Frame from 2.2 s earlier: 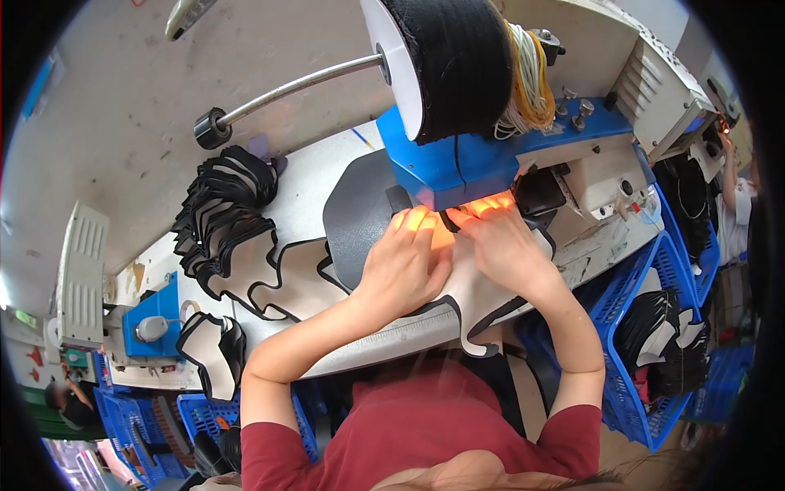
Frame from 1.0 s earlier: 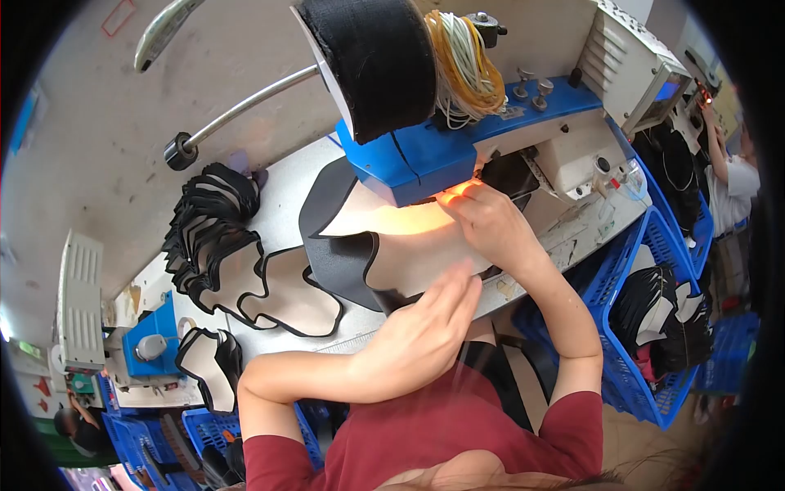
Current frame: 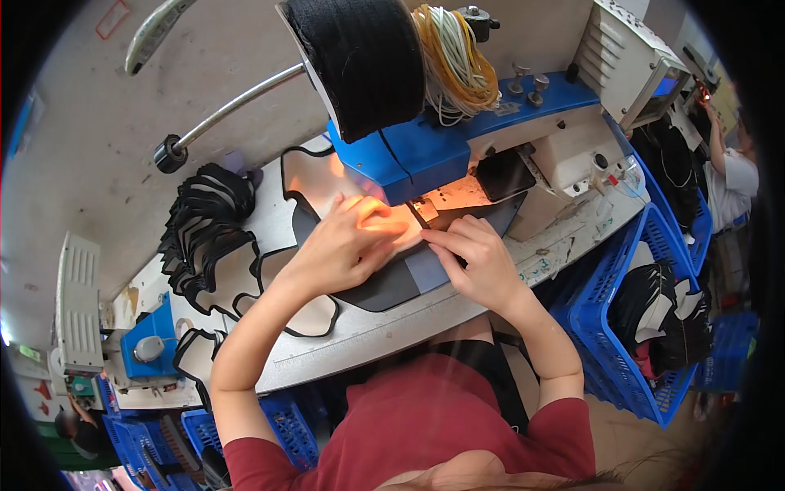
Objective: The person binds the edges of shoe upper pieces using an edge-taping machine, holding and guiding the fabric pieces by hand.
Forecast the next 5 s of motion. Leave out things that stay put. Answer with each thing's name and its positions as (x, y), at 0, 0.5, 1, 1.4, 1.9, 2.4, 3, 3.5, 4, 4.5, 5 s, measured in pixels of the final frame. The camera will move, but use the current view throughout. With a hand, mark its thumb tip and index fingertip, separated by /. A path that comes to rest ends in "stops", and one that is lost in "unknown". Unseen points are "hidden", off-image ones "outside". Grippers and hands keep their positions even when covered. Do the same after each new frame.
beige shoe upper piece with black edging: (337, 199) (326, 179) (311, 195) (326, 242) (320, 235) (308, 245) (317, 281) (332, 293) (328, 300) (320, 289) (325, 288)
left hand: (388, 247)/(401, 228) (371, 226)/(390, 213) (381, 239)/(385, 212) (404, 256)/(400, 242) (384, 253)/(395, 231) (388, 257)/(396, 230) (392, 295)/(399, 258) (407, 313)/(409, 282) (388, 268)/(382, 233) (395, 266)/(393, 255) (397, 266)/(397, 259)
right hand: (437, 248)/(429, 236) (450, 252)/(442, 241) (449, 254)/(439, 244) (422, 253)/(419, 241) (424, 247)/(422, 240) (423, 247)/(418, 239) (416, 254)/(420, 244) (412, 246)/(422, 238) (421, 251)/(423, 246) (411, 266)/(410, 257) (415, 272)/(414, 263)

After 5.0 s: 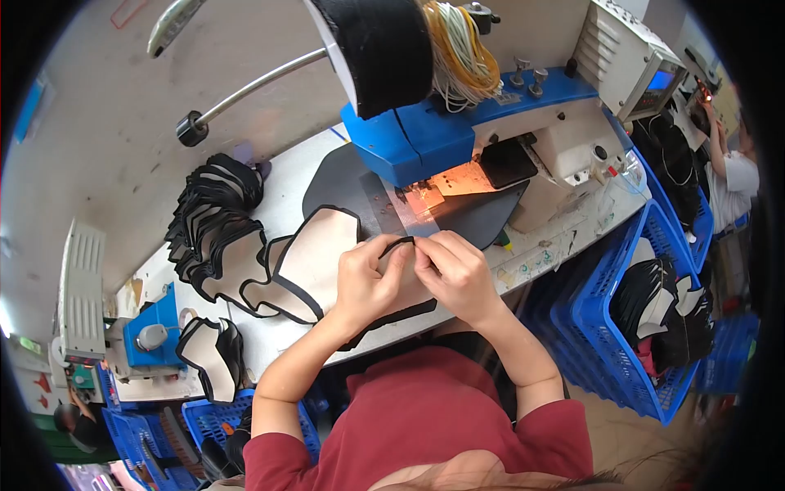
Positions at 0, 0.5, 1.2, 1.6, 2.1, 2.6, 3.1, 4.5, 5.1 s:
beige shoe upper piece with black edging: (334, 268) (350, 250) (373, 234) (368, 234) (348, 241) (334, 261) stops
left hand: (404, 247)/(404, 241) (401, 259)/(396, 255) (388, 264)/(372, 266) (383, 265)/(369, 264) (399, 259)/(390, 259) (410, 260)/(407, 252) (409, 263)/(405, 254) (410, 266)/(409, 257) (412, 268)/(410, 259)
right hand: (422, 253)/(421, 244) (426, 265)/(428, 252) (420, 278)/(423, 265) (418, 271)/(426, 269) (414, 260)/(417, 258) (420, 258)/(428, 262) (423, 259)/(421, 250) stops

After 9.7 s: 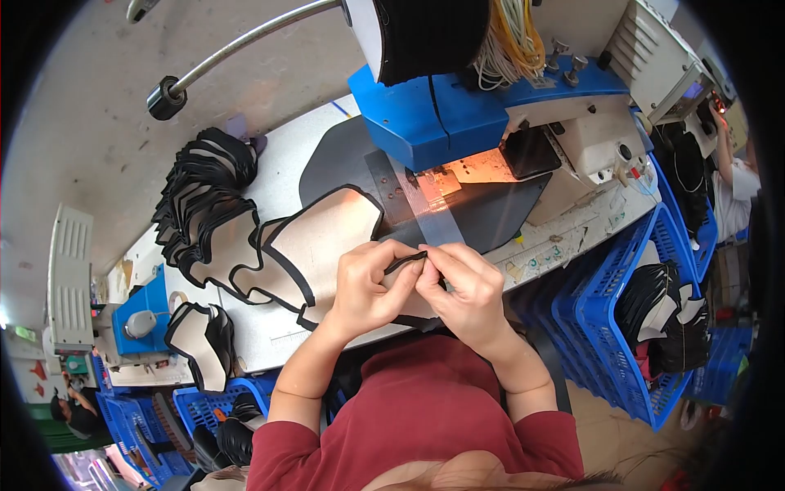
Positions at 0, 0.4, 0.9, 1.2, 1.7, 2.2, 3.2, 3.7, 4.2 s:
beige shoe upper piece with black edging: (334, 252) (332, 252) (333, 251) (334, 251) (334, 252) (333, 251) (324, 263) (332, 243) (322, 217)
left hand: (417, 263)/(412, 258) (414, 267)/(414, 260) (420, 265)/(413, 259) (419, 263)/(414, 260) (418, 265)/(415, 260) (421, 267)/(418, 259) (404, 248)/(393, 212) (416, 257)/(420, 205) (410, 238)/(412, 195)
right hand: (427, 262)/(426, 247) (426, 264)/(420, 249) (429, 262)/(426, 248) (431, 266)/(422, 248) (433, 264)/(425, 250) (449, 253)/(441, 246) (426, 215)/(431, 220) (437, 216)/(435, 203) (433, 202)/(430, 185)

